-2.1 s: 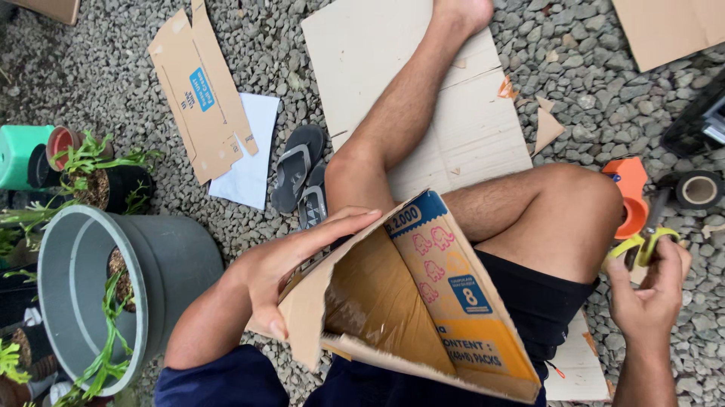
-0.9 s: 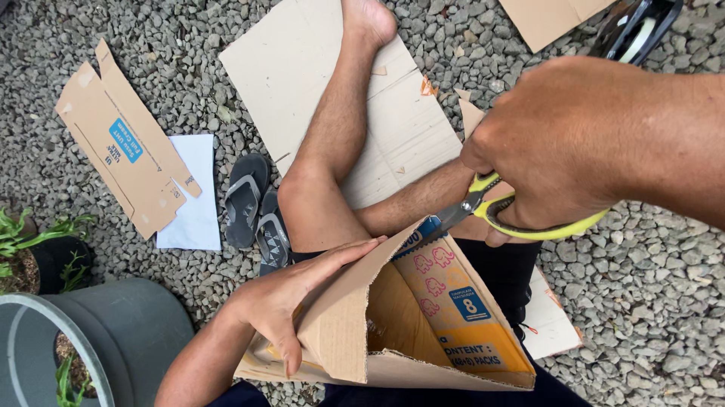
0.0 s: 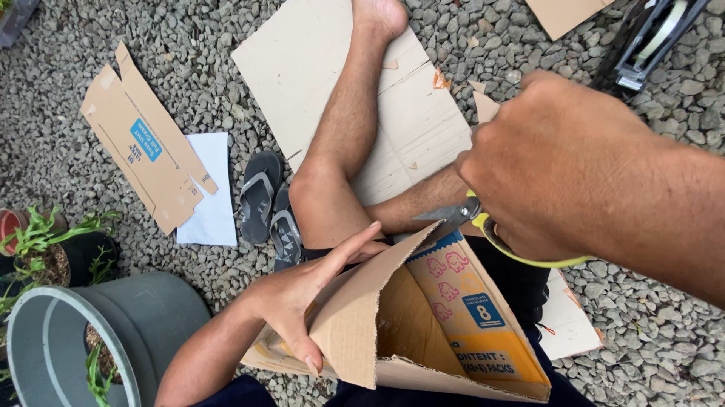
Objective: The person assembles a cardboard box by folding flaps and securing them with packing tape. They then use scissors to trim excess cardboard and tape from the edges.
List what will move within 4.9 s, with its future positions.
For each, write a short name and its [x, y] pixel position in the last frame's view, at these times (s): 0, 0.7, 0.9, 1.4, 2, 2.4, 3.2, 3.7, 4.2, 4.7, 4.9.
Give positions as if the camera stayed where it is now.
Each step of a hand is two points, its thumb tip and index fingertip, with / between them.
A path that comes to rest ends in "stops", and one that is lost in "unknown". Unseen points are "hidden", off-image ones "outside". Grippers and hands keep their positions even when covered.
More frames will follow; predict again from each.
triangular cardboard box: [402, 320] [404, 331] [406, 331] [408, 334] [407, 333] [404, 326] [399, 312] [388, 252] [400, 245] [382, 241] [390, 239]
yellow-handled scissors: [478, 210] [467, 228] [469, 226] [466, 242] [485, 255] [479, 251] [465, 190] [508, 148] [609, 131] [589, 178] [599, 196]
left hand: [310, 377]/[367, 227] [316, 382]/[370, 226] [316, 385]/[370, 227] [321, 389]/[373, 228] [318, 385]/[370, 226] [316, 379]/[367, 224] [310, 354]/[365, 216] [326, 262]/[371, 172] [332, 255]/[368, 175] [363, 235]/[376, 161] [377, 211]/[384, 201]
right hand: [521, 210]/[561, 189] [502, 209]/[511, 190] [498, 212]/[519, 196] [481, 219]/[502, 208] [466, 215]/[477, 204] [486, 207]/[503, 197] [501, 175]/[519, 163] [487, 176]/[485, 173] [567, 169]/[583, 155] [541, 208]/[556, 200] [551, 221]/[567, 219]

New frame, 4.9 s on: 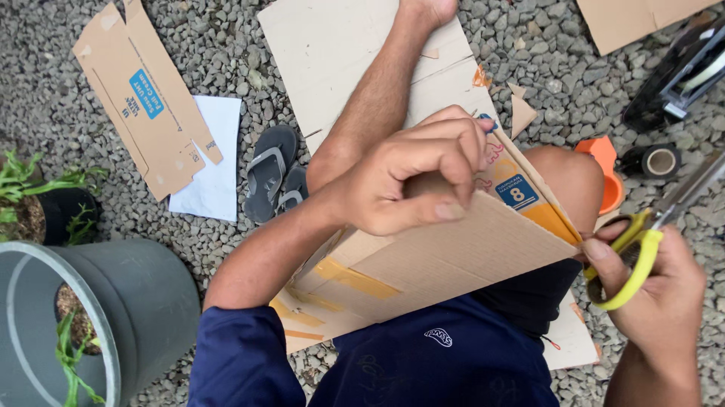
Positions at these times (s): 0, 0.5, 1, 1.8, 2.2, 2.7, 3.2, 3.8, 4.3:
triangular cardboard box: [431, 243] [430, 228] [426, 232] [415, 238] [413, 239] [381, 240] [395, 238] [367, 234] [379, 247]
yellow-handled scissors: [648, 226] [553, 323] [428, 294] [417, 285] [422, 282] [443, 279] [443, 266] [483, 321] [490, 329]
left hand: [460, 219]/[459, 207] [396, 180]/[393, 189] [409, 181]/[397, 187] [439, 209]/[427, 198] [449, 205]/[444, 194] [473, 193]/[466, 179] [358, 197]/[402, 111] [356, 306]/[331, 177] [372, 331]/[313, 192]
right hand: [593, 245]/[608, 245] [530, 348]/[556, 315] [424, 335]/[455, 305] [412, 319]/[451, 304] [417, 312]/[456, 318] [431, 317]/[487, 334] [418, 291]/[475, 328] [481, 363]/[519, 339] [491, 369]/[522, 360]

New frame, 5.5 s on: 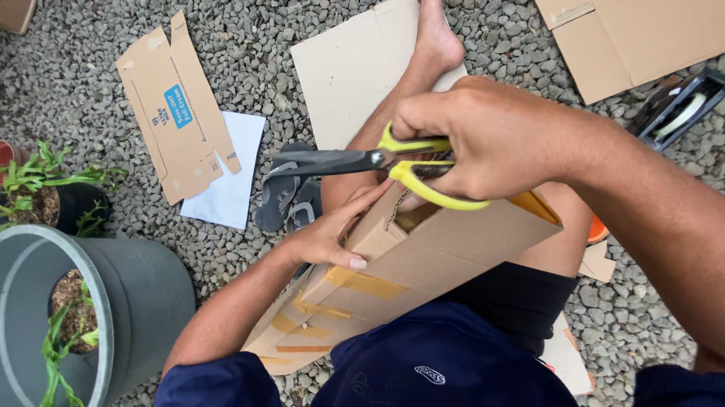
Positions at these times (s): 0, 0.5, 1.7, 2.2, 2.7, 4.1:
triangular cardboard box: [408, 260] [407, 261] [361, 200] [370, 195] [370, 196] [366, 236]
yellow-handled scissors: [387, 162] [337, 171] [455, 239] [466, 245] [477, 248] [500, 255]
left hand: [361, 268]/[389, 182] [350, 299]/[375, 216] [390, 281]/[297, 170] [398, 295]/[308, 178] [403, 290]/[311, 179] [444, 203]/[482, 120]
right hand: [412, 202]/[412, 157] [363, 223]/[384, 184] [429, 281]/[481, 241] [464, 271]/[506, 260] [463, 285]/[508, 276] [489, 295]/[532, 278]

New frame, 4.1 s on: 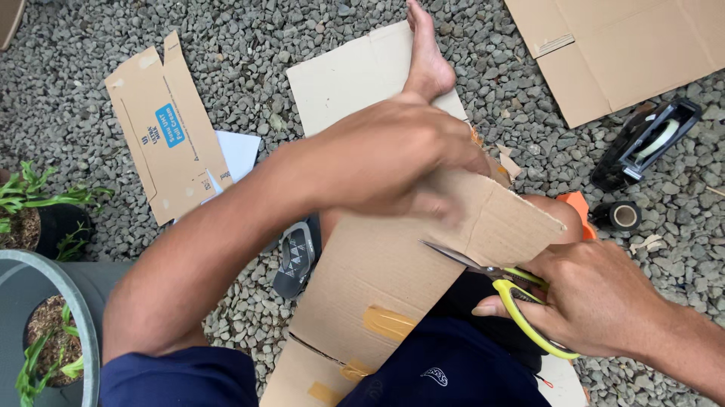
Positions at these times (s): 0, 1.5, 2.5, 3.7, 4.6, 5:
triangular cardboard box: [385, 266] [379, 264] [399, 279] [396, 285] [398, 289] [398, 293]
yellow-handled scissors: [501, 277] [532, 286] [495, 295] [500, 300] [515, 317] [501, 319]
left hand: [457, 232]/[490, 156] [465, 217]/[440, 180] [516, 230]/[455, 192] [539, 242]/[490, 203] [536, 262]/[499, 210] [535, 271]/[476, 224]
right hand: [493, 316]/[531, 299] [525, 335]/[546, 290] [474, 337]/[501, 288] [488, 334]/[498, 287] [517, 346]/[514, 304] [505, 334]/[505, 311]

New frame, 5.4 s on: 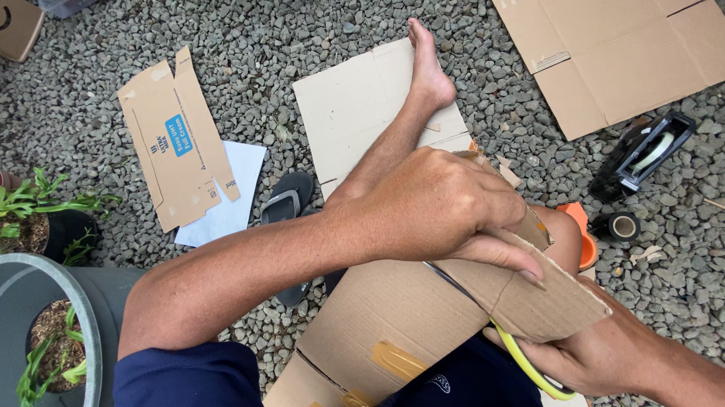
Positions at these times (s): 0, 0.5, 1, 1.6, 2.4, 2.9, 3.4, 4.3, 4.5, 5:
triangular cardboard box: [397, 298] [395, 294] [396, 294] [395, 293] [396, 289] [394, 289] [395, 289] [390, 288] stops
yellow-handled scissors: [498, 326] [496, 319] [521, 334] [493, 304] [496, 297] [495, 291] [510, 297] [483, 281] [482, 276] [492, 273]
left hand: [529, 274]/[476, 230] [532, 268]/[489, 217] [522, 269]/[491, 221] [527, 251]/[469, 223] [523, 240]/[488, 220] [525, 236]/[492, 215] [516, 230]/[483, 215] [511, 220]/[476, 212] [517, 212]/[481, 206] [509, 198]/[478, 194]
right hand: [508, 342]/[493, 318] [504, 332]/[492, 303] [509, 337]/[510, 309] [485, 350]/[496, 303] [490, 325]/[492, 285] [490, 320]/[489, 273] [517, 331]/[519, 289] [475, 323]/[476, 274] [482, 320]/[488, 279] [489, 308]/[489, 256]

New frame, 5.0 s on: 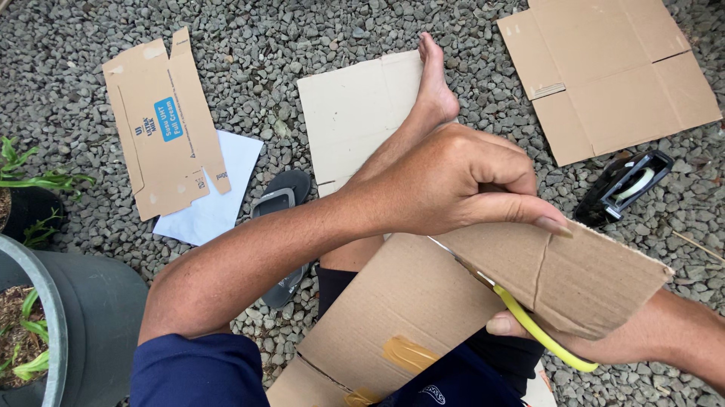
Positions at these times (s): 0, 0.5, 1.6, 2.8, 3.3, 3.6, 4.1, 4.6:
triangular cardboard box: [402, 294] [399, 294] [399, 298] [411, 293] [411, 293] [411, 293] [402, 278] [375, 263]
yellow-handled scissors: [498, 289] [489, 285] [486, 282] [520, 276] outside outside [521, 187] [505, 246]
small rectangular cardboard piece: hidden hidden [561, 264] [550, 88] [478, 95] [615, 146] [495, 180] [483, 186]
left hand: [546, 222]/[510, 215] [546, 224]/[512, 217] [547, 209]/[520, 208] [454, 55]/[465, 76] [433, 75]/[429, 71] [565, 157]/[562, 73] [440, 34]/[463, 57] [362, 232]/[382, 203]
right hand: [496, 324]/[494, 273] [479, 327]/[485, 284] [476, 327]/[498, 303] [517, 334]/[550, 298] [608, 209]/[636, 195] [625, 172]/[666, 181] [492, 192]/[506, 194] [479, 260]/[476, 257]

